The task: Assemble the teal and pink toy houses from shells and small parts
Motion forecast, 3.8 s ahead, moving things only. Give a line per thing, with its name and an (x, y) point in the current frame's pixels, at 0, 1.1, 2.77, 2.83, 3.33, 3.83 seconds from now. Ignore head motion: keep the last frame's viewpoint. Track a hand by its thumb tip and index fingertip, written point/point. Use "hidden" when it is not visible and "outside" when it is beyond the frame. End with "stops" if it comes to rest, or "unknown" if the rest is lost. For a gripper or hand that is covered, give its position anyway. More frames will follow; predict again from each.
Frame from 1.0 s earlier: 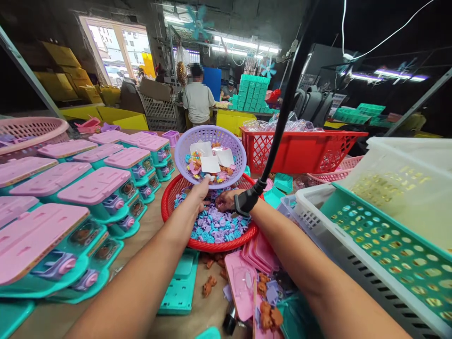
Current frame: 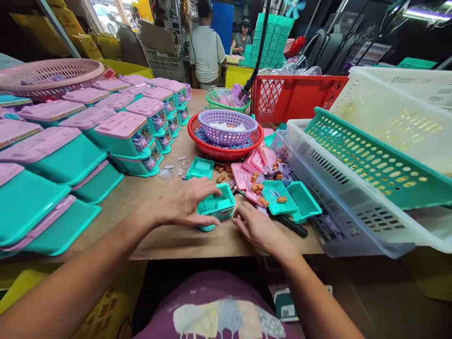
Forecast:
teal toy house shell: (217, 204) (198, 192) (217, 193) (217, 193) (219, 194) (217, 191)
left hand: (221, 219)/(223, 198) (202, 217)/(195, 212) (217, 213)/(206, 216) (217, 214)/(207, 215) (222, 216)/(210, 216) (223, 218)/(214, 215)
right hand: (236, 215)/(238, 218) (228, 217)/(231, 219) (222, 210)/(218, 211) (222, 211)/(218, 211) (227, 214)/(222, 214) (228, 215)/(222, 216)

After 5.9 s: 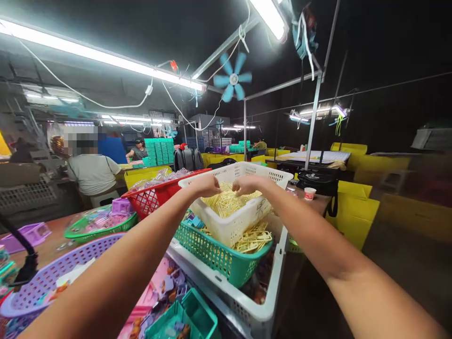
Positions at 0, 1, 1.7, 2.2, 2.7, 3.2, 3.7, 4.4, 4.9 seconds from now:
bunch of pale yellow plastic frames: hidden (253, 210) (201, 168) (205, 169) (204, 168) (214, 174) (209, 166) (203, 174) (224, 199)
left hand: (224, 191)/(220, 194) (246, 212)/(242, 213) (213, 166)/(217, 167) (216, 161)/(218, 176) (212, 159)/(217, 174) (195, 154)/(216, 173) (199, 149)/(217, 157) (206, 167)/(212, 172) (235, 188)/(233, 195)
right hand: (238, 158)/(242, 177) (265, 214)/(258, 216) (236, 200)/(231, 199) (222, 204)/(223, 205) (233, 186)/(232, 185) (230, 164)/(230, 163) (215, 167)/(217, 167) (234, 182)/(236, 185) (252, 200)/(249, 194)

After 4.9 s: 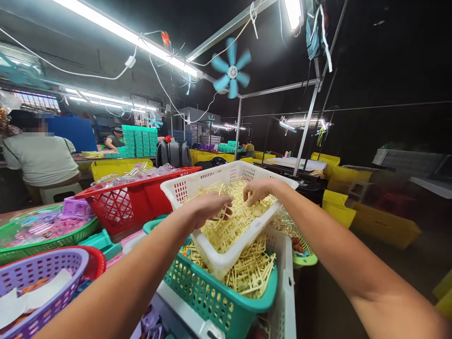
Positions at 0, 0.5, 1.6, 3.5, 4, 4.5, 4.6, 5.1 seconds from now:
bunch of pale yellow plastic frames: (220, 211) hidden hidden outside outside outside outside outside
left hand: (235, 197)/(232, 206) (235, 212)/(230, 224) unknown
right hand: (250, 209)/(245, 202) (256, 191)/(258, 191) unknown

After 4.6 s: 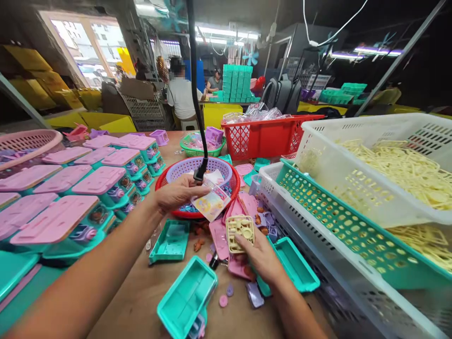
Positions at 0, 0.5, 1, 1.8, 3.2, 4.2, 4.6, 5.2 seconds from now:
lavender perforated basket: (200, 179) (200, 179) (200, 179) (200, 179) (191, 178) (194, 179) (195, 185) (195, 185)
bunch of pale yellow plastic frames: (240, 234) (258, 223) (255, 221) (219, 231) (201, 230) (193, 221) (160, 237) (194, 283)
small sticker sheet: (211, 202) (243, 225) (247, 224) hidden hidden hidden hidden hidden
left hand: (216, 192)/(210, 194) (246, 219)/(238, 218) (246, 222)/(239, 226) (228, 213)/(224, 210) (192, 232)/(201, 209) (190, 227)/(202, 206) (166, 209)/(188, 214) (192, 319)/(210, 282)
right hand: (235, 235)/(232, 227) (248, 229)/(251, 210) (249, 227)/(247, 213) (220, 245)/(212, 222) (201, 196)/(189, 200) (184, 182)/(183, 180) (197, 190)/(201, 188) (180, 306)/(173, 291)

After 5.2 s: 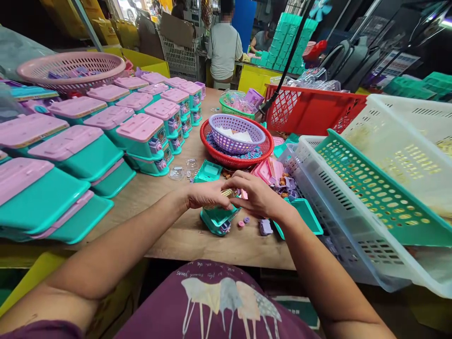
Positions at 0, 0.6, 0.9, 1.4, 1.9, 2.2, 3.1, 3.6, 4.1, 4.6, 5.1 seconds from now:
teal toy house shell: (218, 218) (221, 213) (221, 218) (215, 223) (227, 214) (226, 213) (225, 224) (221, 226) (226, 232) (227, 229) (222, 231)
bunch of pale yellow plastic frames: (234, 193) (248, 195) (224, 206) (220, 209) (225, 207) (225, 207) hidden hidden hidden hidden hidden
pink toy roof lid: (267, 173) (267, 173) (267, 173) (267, 173) (266, 169) (266, 171) (216, 211) (223, 210) (225, 215) (230, 217) (234, 215)
left hand: (232, 210)/(244, 197) (230, 198)/(240, 197) (235, 183)/(242, 189) (216, 208)/(224, 195) (236, 192)/(239, 182) (250, 166)/(246, 163) (234, 177)/(240, 170) (223, 197)/(227, 186) (219, 218)/(224, 199) (225, 221)/(227, 202) (224, 222)/(229, 204)
right hand: (227, 200)/(221, 191) (255, 202)/(257, 198) (230, 212)/(230, 206) (223, 218)/(219, 199) (266, 173)/(263, 176) (278, 176)/(272, 179) (224, 241)/(218, 196) (231, 215)/(226, 196) (226, 245)/(224, 206) (243, 214)/(238, 199) (236, 213)/(235, 196)

